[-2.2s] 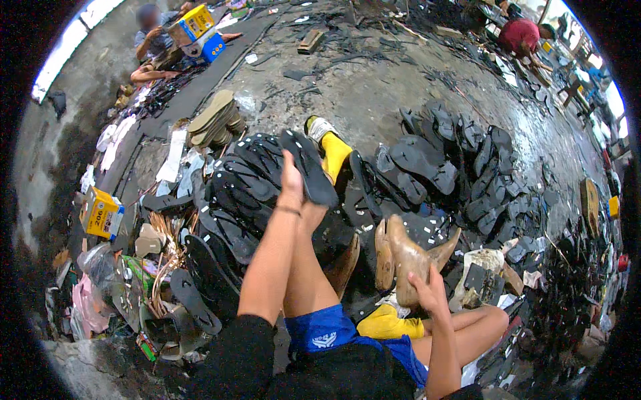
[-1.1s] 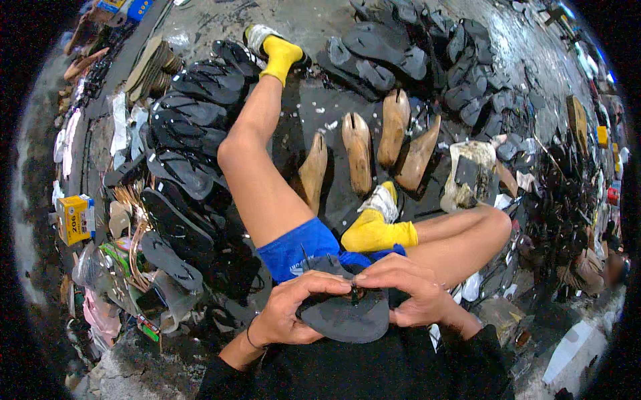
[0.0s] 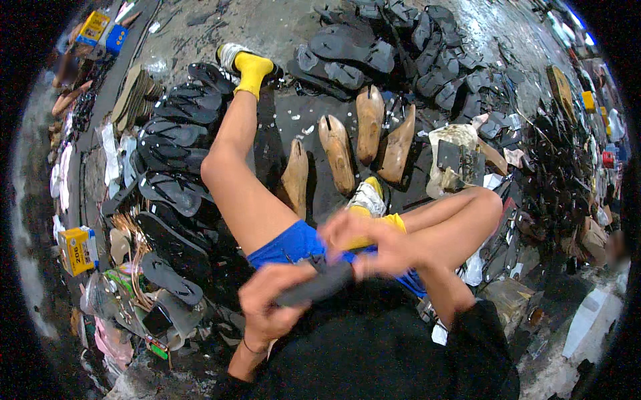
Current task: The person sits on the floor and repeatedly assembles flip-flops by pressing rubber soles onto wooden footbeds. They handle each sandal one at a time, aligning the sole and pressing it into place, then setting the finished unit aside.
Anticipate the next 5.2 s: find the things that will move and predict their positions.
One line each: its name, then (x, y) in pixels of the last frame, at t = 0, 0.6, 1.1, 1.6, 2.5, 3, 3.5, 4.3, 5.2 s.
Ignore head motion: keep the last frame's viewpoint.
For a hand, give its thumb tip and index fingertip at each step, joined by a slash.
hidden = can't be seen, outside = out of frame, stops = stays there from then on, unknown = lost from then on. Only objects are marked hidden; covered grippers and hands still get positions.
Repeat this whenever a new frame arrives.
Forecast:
wooden shoe last: (399, 147) (397, 139) (314, 246) (274, 220) (314, 262) (309, 264) (392, 282) hidden (370, 165)
black flip-flop: (316, 284) (290, 216) (280, 208) (285, 210) (326, 240) (308, 226) (368, 255) (339, 203) (253, 115)
left hand: (305, 287)/(302, 271) (283, 215)/(299, 201) (254, 206)/(288, 193) (252, 213)/(284, 195) (285, 323)/(298, 234) (330, 373)/(277, 229) (345, 302)/(342, 312) (320, 264)/(309, 225) (217, 113)/(253, 106)
right hand: (349, 271)/(336, 254) (398, 142)/(416, 146) (347, 280)/(352, 241) (299, 258)/(312, 217) (347, 269)/(324, 271) (340, 293)/(325, 257) (433, 306)/(390, 261) (324, 264)/(332, 220) (384, 186)/(385, 165)

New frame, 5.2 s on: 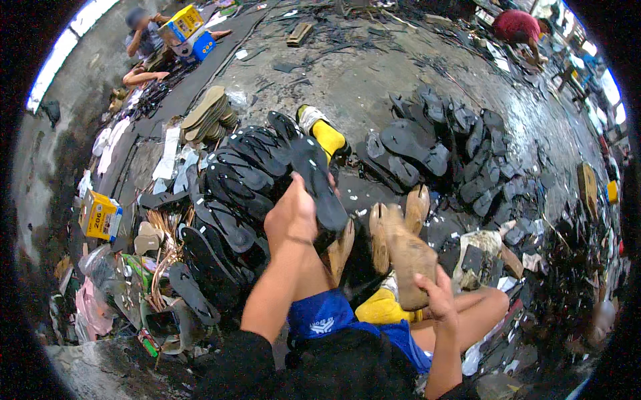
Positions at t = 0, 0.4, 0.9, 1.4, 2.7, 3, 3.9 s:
wooden shoe last: (409, 258) (436, 230) (436, 230) (436, 230) (340, 305) (332, 297) (355, 273)
black flip-flop: (319, 183) (285, 131) stops
black flip-flop: (414, 146) (414, 146) (357, 198) (353, 354) (323, 285) (322, 293) (352, 268)
left hand: (295, 174)/(326, 179) (293, 175)/(304, 171) (332, 186)/(328, 180) (338, 376)/(357, 351) (297, 276)/(327, 273) (294, 284)/(328, 276) (356, 278)/(352, 259)
right hand: (415, 277)/(420, 259) (432, 191)/(446, 179) (380, 255)/(377, 248) (368, 374)/(363, 351) (346, 340)/(366, 308) (338, 331)/(358, 298) (341, 342)/(371, 297)

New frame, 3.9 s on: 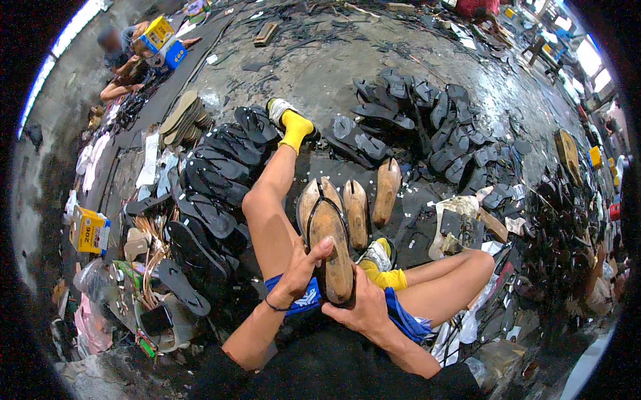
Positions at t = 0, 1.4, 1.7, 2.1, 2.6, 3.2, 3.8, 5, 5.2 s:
wooden shoe last: (329, 238) (401, 308) (433, 328) (390, 280) (341, 227) (406, 182) (406, 182) (403, 215) (363, 266)
black flip-flop: (325, 235) (380, 296) (420, 285) (356, 259) (325, 222) (250, 124) stops
black flip-flop: (385, 116) (385, 116) (385, 116) (385, 116) (385, 116) (385, 116) (317, 219) (320, 269) (304, 247)
left hand: (329, 241)/(326, 229) (349, 335)/(343, 347) (355, 318)/(370, 305) (325, 299)/(325, 271) (311, 209)/(325, 207) (255, 145)/(263, 143) (312, 196)/(300, 178) (320, 254)/(330, 246) (300, 233)/(315, 230)
right hand: (325, 311)/(350, 264) (423, 342)/(387, 306) (404, 344)/(394, 299) (332, 297)/(347, 266) (349, 257)/(365, 223) (410, 165)/(415, 152) (361, 252)/(360, 237) (415, 233)/(405, 228) (390, 296)/(374, 282)

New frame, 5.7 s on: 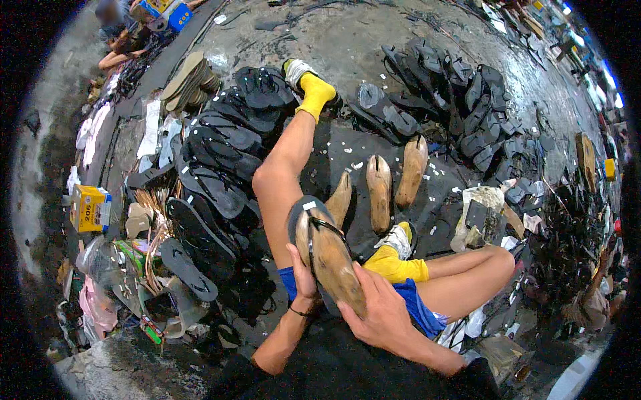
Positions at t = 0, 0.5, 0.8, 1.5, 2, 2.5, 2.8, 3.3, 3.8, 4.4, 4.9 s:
wooden shoe last: (330, 260) (331, 225) (361, 224) (358, 296) (402, 286) (419, 303) (419, 268) (419, 225) (441, 179) stops
black flip-flop: (319, 250) (313, 216) (325, 199) (360, 273) (378, 256) (395, 276) (398, 244) (296, 138) (254, 89) stops
black flip-flop: (386, 109) (386, 109) (386, 109) (386, 109) (386, 109) (386, 109) (386, 109) (386, 109) (385, 111) (385, 282) (372, 322)
left hand: (286, 244)/(326, 230) (297, 222)/(318, 215) (323, 221)/(329, 213) (317, 379)/(337, 273) (369, 287)/(361, 262) (365, 325)/(371, 331) (355, 257)/(393, 252) (263, 108)/(304, 109) (304, 134)/(305, 131) (371, 299)/(380, 257) (359, 334)/(365, 317)
right hand: (346, 303)/(362, 263) (333, 269)/(358, 235) (340, 283)/(382, 238) (382, 328)/(359, 335) (423, 326)/(386, 277) (449, 341)/(404, 298) (432, 307)/(408, 259) (425, 239)/(430, 221) (404, 132)/(417, 123) (398, 298)/(410, 254) (381, 335)/(374, 320)

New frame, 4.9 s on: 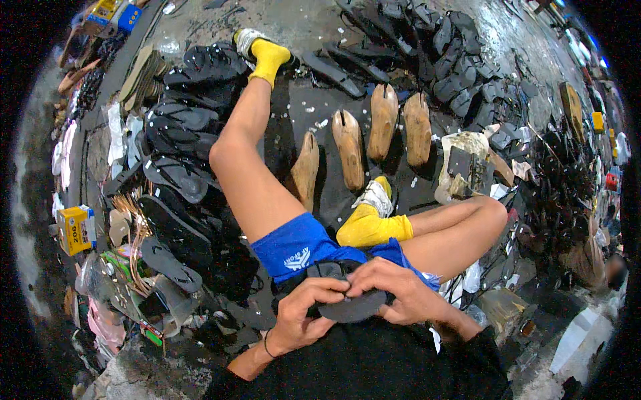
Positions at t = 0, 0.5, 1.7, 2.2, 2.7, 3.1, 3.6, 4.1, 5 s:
wooden shoe last: (349, 148) (352, 150) (301, 178) (298, 207) (315, 277) (292, 259) (405, 284) (404, 313) (311, 175)
black flip-flop: (348, 295) (321, 216) (300, 174) (294, 189) (322, 254) (291, 229) (381, 259) (422, 229) (270, 131)
left hand: (340, 307)/(341, 289) (334, 232)/(338, 209) (309, 202)/(303, 174) (285, 232)/(279, 187) (279, 355)/(297, 260) (340, 376)/(306, 246) (359, 308)/(345, 315) (354, 295)/(359, 252) (221, 129)/(243, 124)
right hand: (364, 306)/(352, 291) (346, 168)/(362, 154) (312, 240)/(332, 192) (318, 279)/(344, 212) (363, 300)/(343, 300) (369, 291)/(341, 234) (431, 311)/(388, 271) (428, 316)/(392, 226) (323, 200)/(328, 166)

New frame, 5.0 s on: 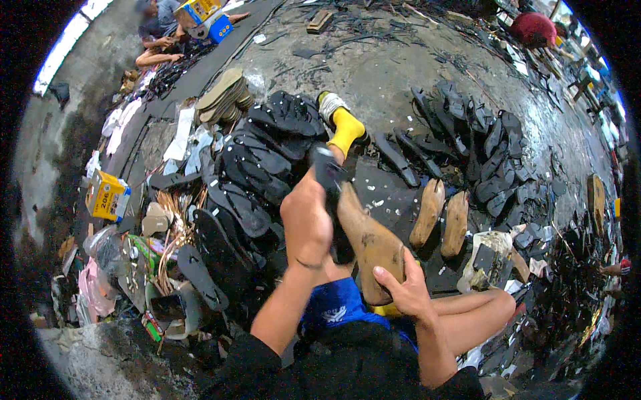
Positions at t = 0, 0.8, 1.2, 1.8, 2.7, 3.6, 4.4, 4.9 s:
wooden shoe last: (371, 248) (382, 222) (386, 212) stops
wooden shoe last: (428, 212) (428, 212) (428, 212) (428, 212) (425, 204) (341, 293) (355, 246) (350, 283)
black flip-flop: (330, 195) (292, 111) stops
black flip-flop: (397, 159) (374, 181) (397, 344) (369, 358) (375, 282) (332, 284) (349, 245) (352, 277)
left hand: (299, 183)/(316, 184) (347, 200)/(334, 183) (375, 349)/(399, 310) (342, 379)/(362, 364) (381, 284)/(390, 274) (306, 272)/(349, 266) (349, 261)/(343, 238) (312, 282)/(354, 261)
right hand: (374, 270)/(384, 244) (395, 227)/(402, 208) (402, 360)/(398, 331) (393, 382)/(371, 367) (406, 218)/(434, 214) (344, 333)/(367, 300) (355, 303)/(387, 269) (358, 353)/(398, 289)

